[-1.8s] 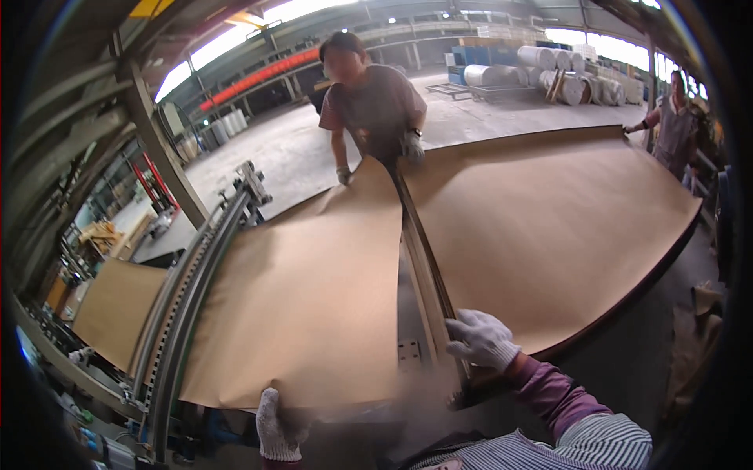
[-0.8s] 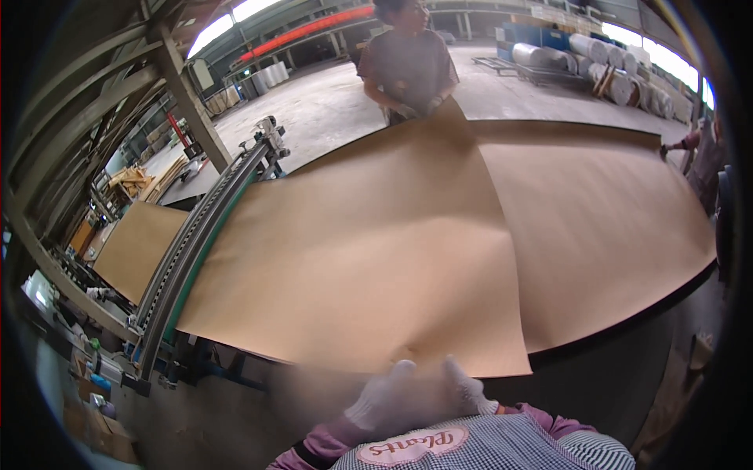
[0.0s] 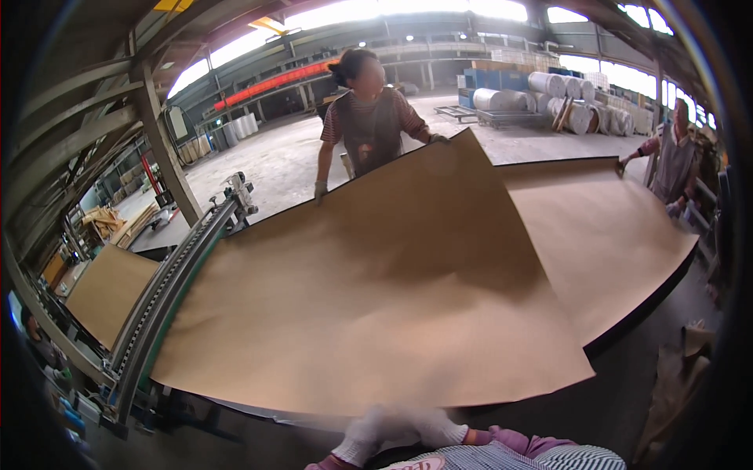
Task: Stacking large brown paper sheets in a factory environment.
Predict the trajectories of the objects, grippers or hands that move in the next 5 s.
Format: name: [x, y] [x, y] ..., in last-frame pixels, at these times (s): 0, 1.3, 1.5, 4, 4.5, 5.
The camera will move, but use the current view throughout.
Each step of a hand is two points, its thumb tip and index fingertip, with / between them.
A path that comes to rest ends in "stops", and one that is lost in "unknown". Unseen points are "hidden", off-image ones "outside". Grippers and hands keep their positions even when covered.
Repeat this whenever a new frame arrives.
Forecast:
large brown paper sheet: [371, 288] [341, 309] [338, 301] [442, 288] stops
large brown paper sheet: hidden hidden hidden [213, 340] [208, 360] [195, 333]
left hand: [380, 411]/[383, 414] [280, 395]/[284, 395] [252, 392]/[253, 393] [291, 445]/[293, 450] [226, 407]/[226, 411] [185, 370]/[193, 368]
right hand: [400, 417]/[396, 412] [406, 378]/[401, 384] [428, 372]/[421, 381] [590, 382]/[591, 368] outside [281, 370]/[271, 373]

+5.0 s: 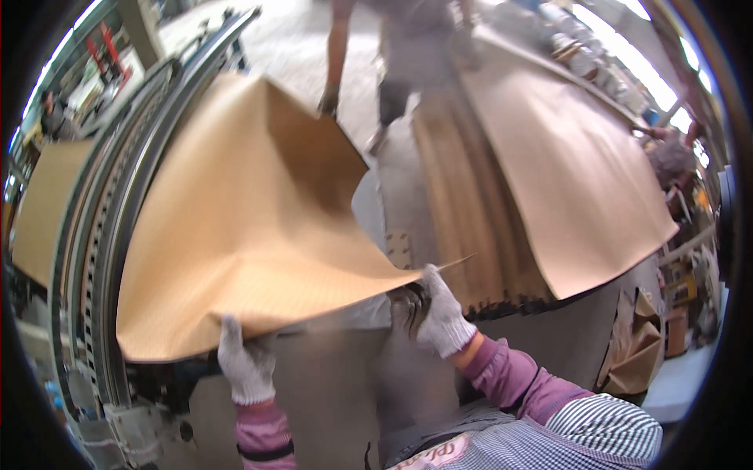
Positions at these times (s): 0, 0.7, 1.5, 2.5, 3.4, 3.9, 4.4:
large brown paper sheet: [253, 223] [659, 180] [684, 199] [666, 193] [648, 184] [640, 177] [683, 198]
left hand: [228, 317]/[233, 301] [490, 381]/[482, 333] [615, 282]/[604, 275] [586, 280]/[589, 288] [463, 287]/[452, 281] [434, 282]/[423, 271] [523, 292]/[510, 283]
right hand: [428, 265]/[406, 274] [693, 291]/[697, 280] [631, 292]/[614, 294] [601, 266]/[585, 279] [578, 291]/[575, 310] [597, 258]/[589, 269] [673, 255]/[660, 250]

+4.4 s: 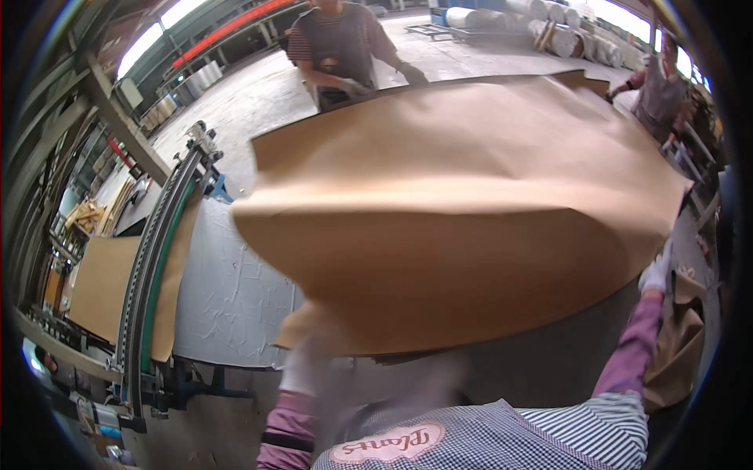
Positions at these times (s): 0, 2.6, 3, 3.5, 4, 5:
large brown paper sheet: [459, 206] [334, 293] stops
large brown paper sheet: [172, 282] [216, 259] [231, 251] [266, 261] [281, 251] [267, 250]
left hand: [316, 338]/[315, 330] [141, 327]/[150, 313] [182, 340]/[196, 326] [287, 357]/[316, 351] [215, 345]/[227, 344] [264, 339]/[276, 337]
right hand: [670, 245]/[652, 244] [305, 355]/[308, 339] [302, 368]/[301, 343] [398, 344]/[390, 359] [550, 269]/[549, 290] [364, 324]/[355, 333]

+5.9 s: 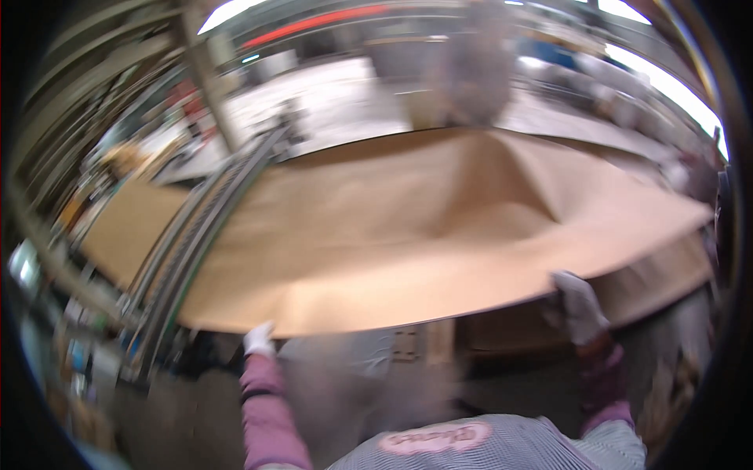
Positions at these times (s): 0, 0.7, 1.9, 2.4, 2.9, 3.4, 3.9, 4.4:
large brown paper sheet: [418, 229] [503, 226] [518, 230] stops
large brown paper sheet: hidden hidden [239, 264] [231, 283] [236, 264] [270, 245] [357, 239] [446, 244]
left hand: [269, 321]/[268, 316] [298, 311]/[299, 310] [312, 381]/[307, 389] [238, 343]/[237, 346] [203, 301]/[216, 298] [211, 297]/[230, 289] [291, 340]/[295, 322] [367, 305]/[393, 292]
right hand: [560, 272]/[557, 287] [631, 277]/[621, 273] [509, 376]/[505, 376] [417, 413]/[421, 419] [306, 377]/[309, 370] [319, 289]/[320, 272] [435, 312]/[419, 299] [483, 353]/[488, 331]

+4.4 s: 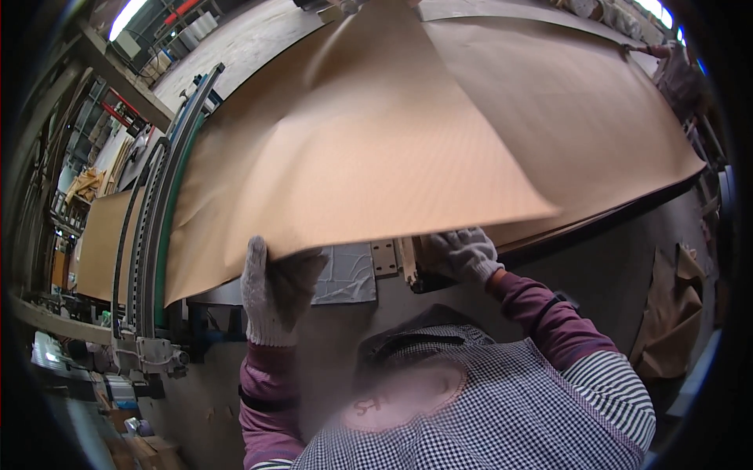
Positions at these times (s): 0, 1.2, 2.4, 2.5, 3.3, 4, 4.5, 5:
large brown paper sheet: [347, 153] [300, 159] [411, 127] [419, 127] [516, 112] [481, 131] [417, 137] [417, 137]
large brown paper sheet: hidden hidden hidden hidden [190, 210] [190, 210] [190, 210] [175, 256]
left hand: [253, 245]/[284, 222] [327, 256]/[342, 259] [250, 266]/[251, 266] [252, 266]/[253, 266] [282, 253]/[285, 250] [351, 279]/[357, 273] [274, 316]/[267, 332] [239, 306]/[242, 305]
right hand: [441, 261]/[442, 236] [459, 231]/[444, 232] [558, 186]/[549, 166] [562, 189]/[553, 167] [682, 172]/[674, 168] [565, 214]/[559, 218] [472, 281]/[471, 283] [368, 329]/[370, 333]

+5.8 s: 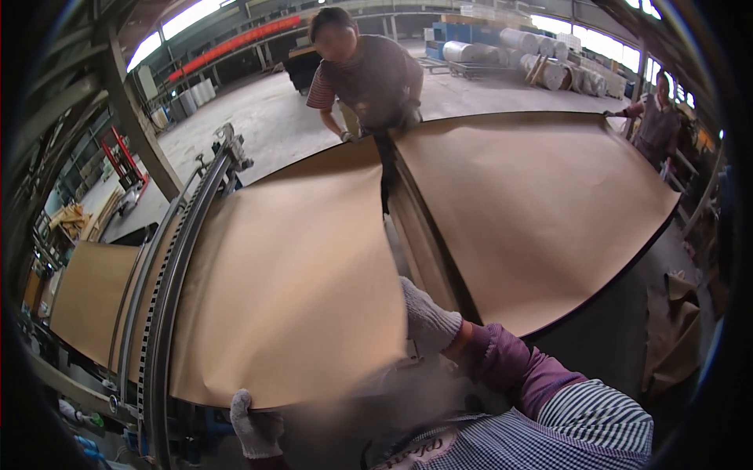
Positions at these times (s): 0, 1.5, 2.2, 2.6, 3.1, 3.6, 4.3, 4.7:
large brown paper sheet: [294, 282] [512, 253] [535, 232] [496, 234] [461, 247] [416, 253] [543, 205] [562, 207]
left hand: [239, 393]/[247, 376] [455, 333]/[458, 328] [572, 303]/[571, 327] [437, 361]/[442, 353] [480, 326]/[494, 331] [299, 367]/[298, 369] [313, 364]/[310, 359] [456, 342]/[454, 340]
right hand: [377, 306]/[368, 286] [566, 335]/[560, 312] [571, 323]/[555, 327] [606, 277]/[599, 275] [514, 314]/[499, 333] [564, 258]/[559, 268] [634, 211]/[627, 219] [604, 275]/[597, 279]

